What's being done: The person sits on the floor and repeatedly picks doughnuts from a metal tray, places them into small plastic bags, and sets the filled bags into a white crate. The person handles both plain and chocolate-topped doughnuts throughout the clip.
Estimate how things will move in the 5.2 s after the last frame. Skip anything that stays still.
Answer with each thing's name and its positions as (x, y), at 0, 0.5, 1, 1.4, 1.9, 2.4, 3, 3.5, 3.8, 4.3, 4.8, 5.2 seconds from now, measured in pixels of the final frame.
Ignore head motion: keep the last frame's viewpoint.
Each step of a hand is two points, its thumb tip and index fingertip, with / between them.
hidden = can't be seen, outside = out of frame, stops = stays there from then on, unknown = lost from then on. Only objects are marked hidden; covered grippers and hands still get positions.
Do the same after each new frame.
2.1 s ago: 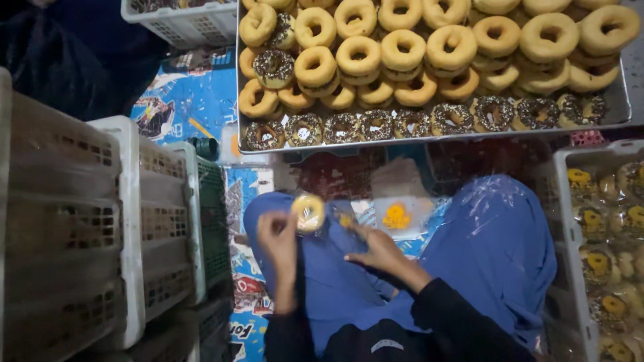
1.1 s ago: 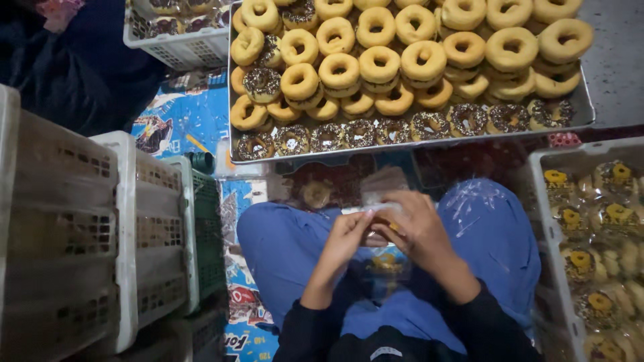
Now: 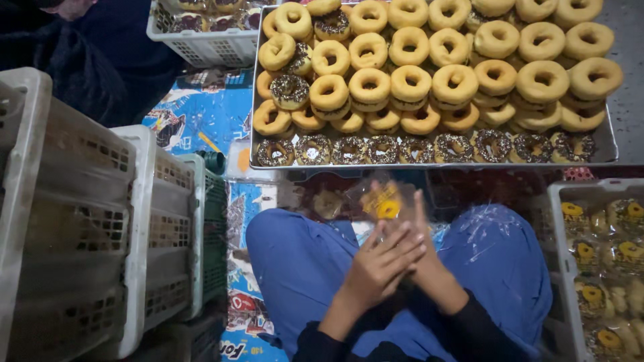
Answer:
bagged chocolate doughnut: (327, 204) (327, 204) (327, 204) (327, 204) (327, 204) (327, 204) (327, 204) (327, 204) (327, 204) (327, 204) (332, 212) (380, 217)
chocolate sprinkle doughnut: (329, 93) (322, 93) (357, 219) (333, 227) (391, 304) (378, 293) (356, 259) (339, 289) (340, 288) (307, 254) (371, 233) (403, 229)
clear bag with yellow logo: (384, 203) (239, 213) (292, 204) (324, 218) (389, 292) (376, 289) (355, 254) (338, 280) (340, 280) (307, 257) (370, 233) (400, 232)
left hand: (404, 262)/(409, 241) (212, 214)/(217, 207) (274, 195)/(278, 188) (310, 217)/(305, 184) (373, 268)/(371, 261) (360, 271)/(362, 260) (315, 253)/(316, 232) (320, 242)/(331, 242) (306, 238)/(314, 243) (296, 263)/(294, 262) (336, 203)/(334, 196) (362, 203)/(386, 214)
right hand: (369, 238)/(361, 214) (306, 105)/(334, 84) (356, 243)/(400, 178) (358, 258)/(357, 229) (389, 268)/(386, 249) (390, 250)/(394, 233) (346, 258)/(356, 210) (352, 236)/(347, 240) (346, 232)/(345, 236) (335, 274)/(340, 257) (366, 241)/(374, 218) (410, 224)/(406, 207)

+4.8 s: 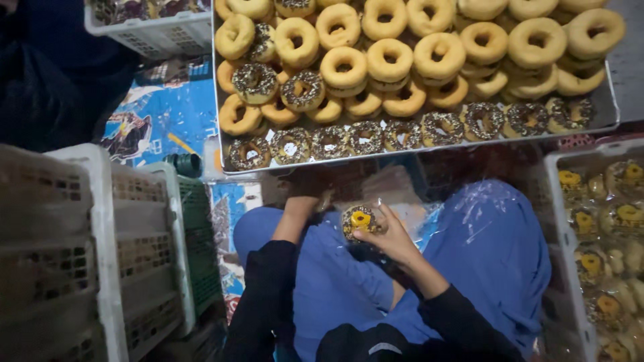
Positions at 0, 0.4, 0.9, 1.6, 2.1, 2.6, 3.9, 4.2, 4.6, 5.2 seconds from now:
bagged chocolate doughnut: (323, 199) (370, 207) (538, 242) hidden hidden hidden hidden hidden hidden hidden
chocolate sprinkle doughnut: (362, 222) (393, 220) (548, 258) hidden hidden hidden hidden hidden hidden hidden
chocolate sprinkle doughnut: (343, 67) (343, 67) (343, 67) (343, 67) (343, 67) (343, 67) (344, 233) (352, 233) (317, 242) (380, 317)
clear bag with yellow logo: (362, 221) (392, 222) (550, 258) hidden hidden hidden hidden hidden hidden hidden
clear bag with yellow logo: hidden hidden hidden hidden (391, 223) (429, 195) (299, 219) (316, 231) (301, 242) (380, 317)
left hand: (327, 189)/(324, 181) (351, 191)/(378, 200) (457, 262)/(476, 253) (249, 293)/(233, 280) (350, 270)/(345, 254) (382, 229)/(368, 205) (281, 219)/(287, 207) (296, 229)/(291, 207) (317, 243)/(313, 191) (364, 265)/(374, 251)
right hand: (359, 231)/(366, 205) (402, 213)/(397, 195) (527, 264)/(576, 225) (507, 231)/(501, 213) (390, 210)/(391, 207) (385, 231)/(389, 189) (356, 250)/(378, 224) (372, 247)/(396, 210) (339, 263)/(362, 220) (373, 271)/(368, 250)

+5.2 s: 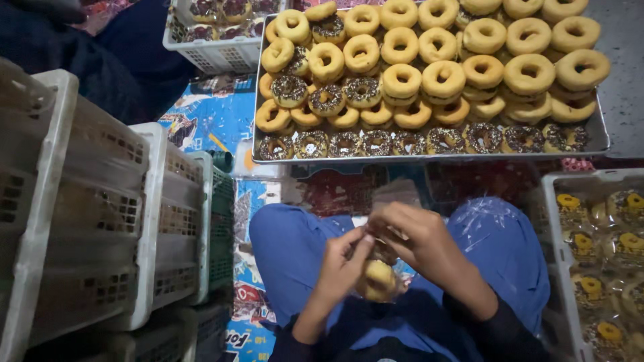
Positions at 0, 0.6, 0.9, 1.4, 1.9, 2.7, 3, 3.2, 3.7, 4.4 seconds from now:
chocolate sprinkle doughnut: (377, 280) (328, 243) (338, 225) (325, 258) (306, 237) (350, 199) (350, 199) (350, 199) (350, 199) hidden
chocolate sprinkle doughnut: (401, 80) (401, 80) (401, 80) (401, 80) (401, 80) (401, 80) (401, 80) (401, 80) (396, 85) (339, 220)
clear bag with yellow logo: (377, 271) (328, 245) (338, 223) (325, 252) (307, 239) (350, 199) (350, 199) (350, 199) (350, 199) hidden
clear bag with yellow logo: hidden hidden hidden hidden hidden (397, 205) (468, 197) (464, 207) (308, 209) (331, 217)
clear bag with yellow logo: hidden hidden hidden hidden hidden hidden (397, 225) (403, 222) (406, 205) hidden
left hand: (368, 245)/(377, 236) (311, 234)/(311, 215) (315, 252)/(292, 224) (307, 222)/(310, 224) (287, 236)/(285, 243) (409, 224)/(409, 221) (386, 208)/(390, 213) (399, 206)/(394, 205) (292, 201)/(303, 199) (317, 214)/(323, 194)
right hand: (374, 239)/(371, 219) (424, 206)/(434, 196) (335, 250)/(343, 204) (346, 220)/(341, 227) (325, 239)/(324, 245) (401, 236)/(397, 222) (445, 215)/(454, 189) (443, 226)/(446, 210) (396, 101)/(384, 79) (358, 247)/(364, 215)

